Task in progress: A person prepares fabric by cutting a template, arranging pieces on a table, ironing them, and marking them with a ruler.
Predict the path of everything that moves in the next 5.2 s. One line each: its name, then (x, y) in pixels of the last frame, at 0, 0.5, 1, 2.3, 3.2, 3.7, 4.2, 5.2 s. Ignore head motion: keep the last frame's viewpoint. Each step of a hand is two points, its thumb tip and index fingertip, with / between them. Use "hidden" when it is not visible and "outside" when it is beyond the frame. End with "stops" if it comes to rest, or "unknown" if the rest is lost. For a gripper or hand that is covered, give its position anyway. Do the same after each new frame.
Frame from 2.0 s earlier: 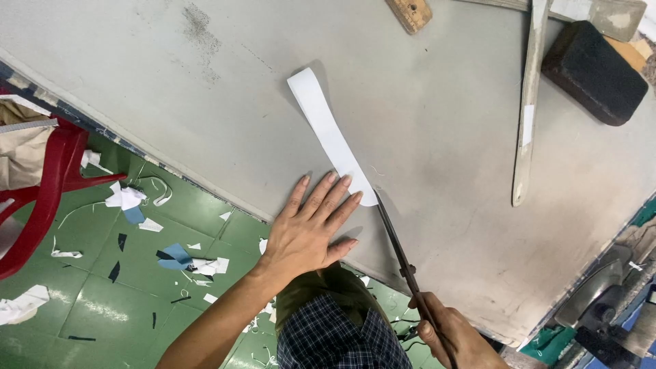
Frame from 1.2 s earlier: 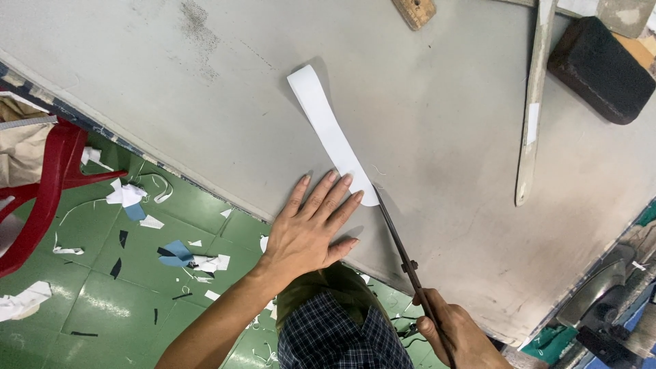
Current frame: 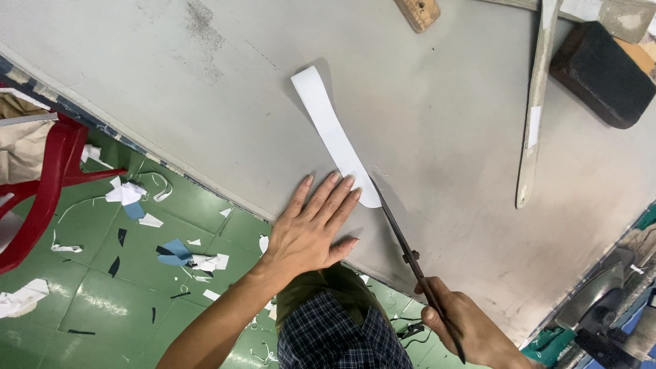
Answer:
large dark tailor's scissors: (410, 256) (410, 255) (411, 254) (404, 280) (402, 274) (405, 271) (535, 299) (592, 257)
narrow white collar template strip: (334, 138) (335, 139) (335, 140) (333, 137) (332, 136) (335, 137) (358, 156) (605, 109)
left hand: (361, 237)/(360, 188) (361, 238)/(359, 189) (360, 237)/(357, 188) (361, 234)/(366, 192) (362, 236)/(367, 193) (361, 234)/(369, 194) (374, 247)/(373, 201) (624, 53)/(604, 52)
right hand: (422, 308)/(411, 295) (421, 304)/(415, 298) (422, 305)/(413, 293) (413, 328)/(398, 317) (404, 321)/(397, 314) (410, 317)/(402, 309) (478, 307)/(486, 305) (503, 228)/(512, 233)

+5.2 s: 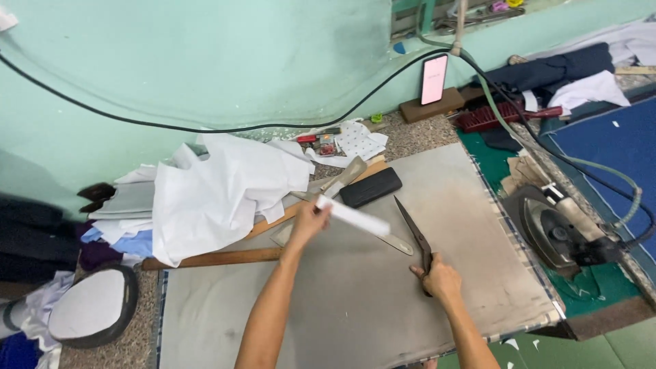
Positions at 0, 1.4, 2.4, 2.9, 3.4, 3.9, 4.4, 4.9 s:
large dark tailor's scissors: (424, 249) (436, 201) stops
slim grey curved ruler: (375, 232) (375, 232) (367, 189) (360, 186) stops
large white fabric remnant: (226, 195) (226, 195) (226, 195) (226, 195) (228, 192) (266, 266) (383, 270) (376, 279)
left hand: (332, 208)/(330, 212) (370, 280)/(352, 266) (340, 309)/(325, 294) (263, 331)/(238, 328) (228, 244)/(201, 221) (324, 311)/(315, 316) (334, 301)/(315, 276) (332, 304)/(316, 280)
right hand: (413, 268)/(433, 260) (371, 211)/(372, 197) (399, 229)/(400, 206) (409, 229)/(409, 207) (397, 310)/(411, 291) (348, 301)/(347, 278) (436, 248)/(451, 226) (407, 281)/(431, 253)

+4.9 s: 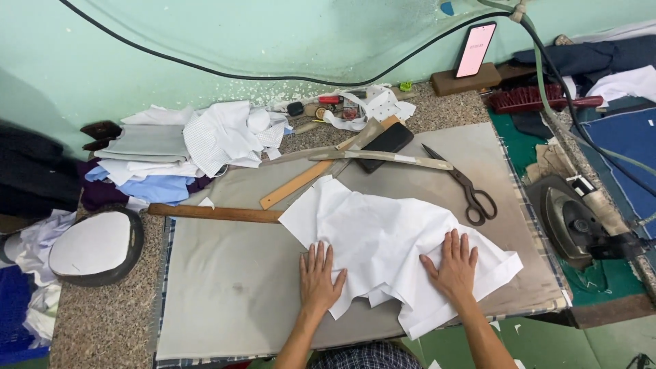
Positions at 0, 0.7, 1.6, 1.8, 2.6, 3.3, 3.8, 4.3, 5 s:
slim grey curved ruler: (382, 156) (382, 156) (382, 156) (382, 156) (359, 155) (336, 162) (331, 152) (320, 143) (320, 143)
wide grey curved ruler: (348, 150) (348, 150) (348, 150) (348, 150) (348, 150) (338, 165) (335, 153) (325, 145) (325, 145)
light orange wooden ruler: (323, 166) (323, 166) (323, 166) (323, 166) (323, 166) (323, 166) (324, 137) (326, 147) (326, 147)
long brown wooden ruler: (228, 214) (228, 214) (228, 214) (228, 214) (228, 214) (228, 214) (228, 214) (230, 207) (224, 199)
large white fabric remnant: (390, 251) (387, 250) (338, 312) (299, 299) (304, 288) (304, 290) (304, 289) (304, 289) (302, 280)
left hand: (345, 271)/(330, 246) (344, 233)/(325, 218) (326, 289)/(310, 296) (273, 293)/(264, 303) (274, 291)/(266, 300) (275, 292)/(268, 303) (278, 292)/(269, 303) (279, 292)/(270, 303) (278, 285)/(266, 291)
right hand: (422, 256)/(449, 232) (422, 255)/(445, 235) (388, 300)/(376, 290) (386, 230)/(379, 225) (358, 161)/(353, 156) (334, 182)/(322, 167) (320, 167)/(320, 152) (297, 205)/(287, 185) (348, 268)/(342, 245)

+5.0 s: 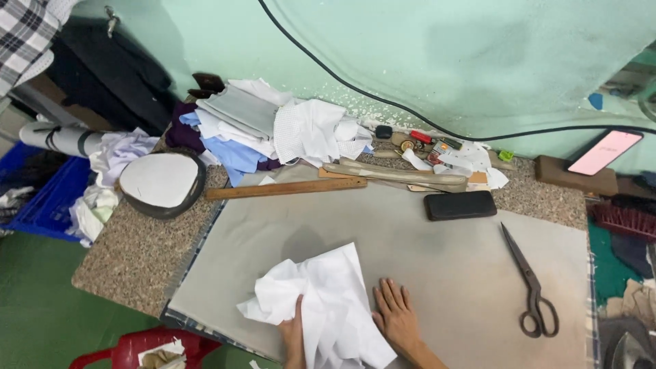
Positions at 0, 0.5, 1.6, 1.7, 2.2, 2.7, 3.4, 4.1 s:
large white fabric remnant: (323, 302) (313, 264) outside outside outside outside outside hidden
left hand: (300, 298)/(285, 295) (291, 248)/(296, 244) outside outside outside outside outside (346, 354)/(335, 321)
right hand: (371, 312)/(375, 287) (384, 331)/(385, 316) outside outside outside outside outside (409, 361)/(418, 348)

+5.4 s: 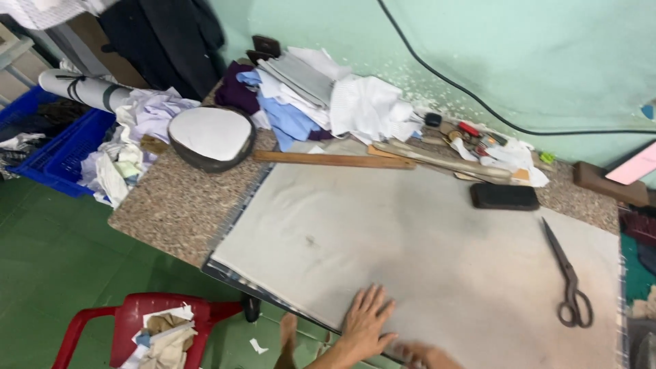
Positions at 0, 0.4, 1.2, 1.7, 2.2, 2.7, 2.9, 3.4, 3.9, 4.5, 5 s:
folded grey fabric: (300, 78) (300, 78) (303, 66) (314, 80) (325, 93) stops
wide L-shaped white fabric piece: hidden hidden hidden (338, 62) (376, 236) (405, 237) (359, 206) (314, 222) (316, 90) (279, 62) (279, 62)
long white fabric piece with curled end: hidden hidden hidden (381, 27) (420, 251) (465, 291) (574, 313) (472, 305) (483, 304) (446, 268) (396, 279)
left hand: (396, 331)/(391, 296) (286, 192)/(277, 171) (285, 192)/(275, 167) (283, 193)/(276, 169) (321, 214)/(316, 195) (403, 235)/(395, 231) (365, 213)/(360, 210) (312, 231)/(307, 222) (324, 111)/(313, 98) (399, 267)/(381, 263) (364, 249)/(356, 252)

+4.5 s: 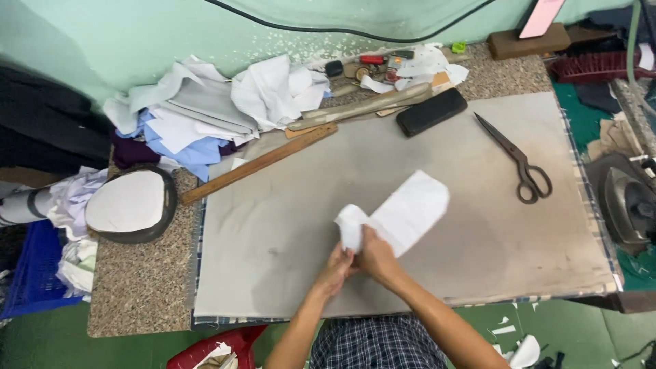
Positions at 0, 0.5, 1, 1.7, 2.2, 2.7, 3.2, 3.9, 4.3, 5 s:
folded grey fabric: (210, 105) (210, 105) (210, 105) (210, 105) (231, 107) (214, 133) stops
long white fabric piece with curled end: (395, 217) (356, 251) (336, 252) (244, 227) (245, 223) (244, 226) (261, 212) (261, 212) (233, 207) (92, 71)
bunch of white fabric strips: hidden hidden hidden (174, 125) (165, 100) (262, 115) (355, 222) (326, 215) (303, 214) (98, 106)
folded notched white fabric piece: hidden hidden hidden hidden (206, 94) (330, 152) (409, 232) (429, 224) (438, 222) (438, 222)
left hand: (352, 240)/(344, 236) (321, 235)/(317, 239) (303, 230)/(304, 232) (227, 239)/(225, 249) (227, 239)/(227, 245) (227, 237)/(228, 239) (265, 231)/(243, 223) (288, 228)/(285, 221) (276, 225)/(260, 191) (140, 103)/(132, 103)
right hand: (362, 258)/(366, 235) (372, 246)/(371, 225) (365, 246)/(371, 227) (213, 135)/(211, 135) (200, 83)/(213, 90) (314, 106)/(324, 123) (421, 209)/(420, 205) (436, 220)/(446, 203) (378, 217)/(388, 198) (367, 222)/(382, 197)

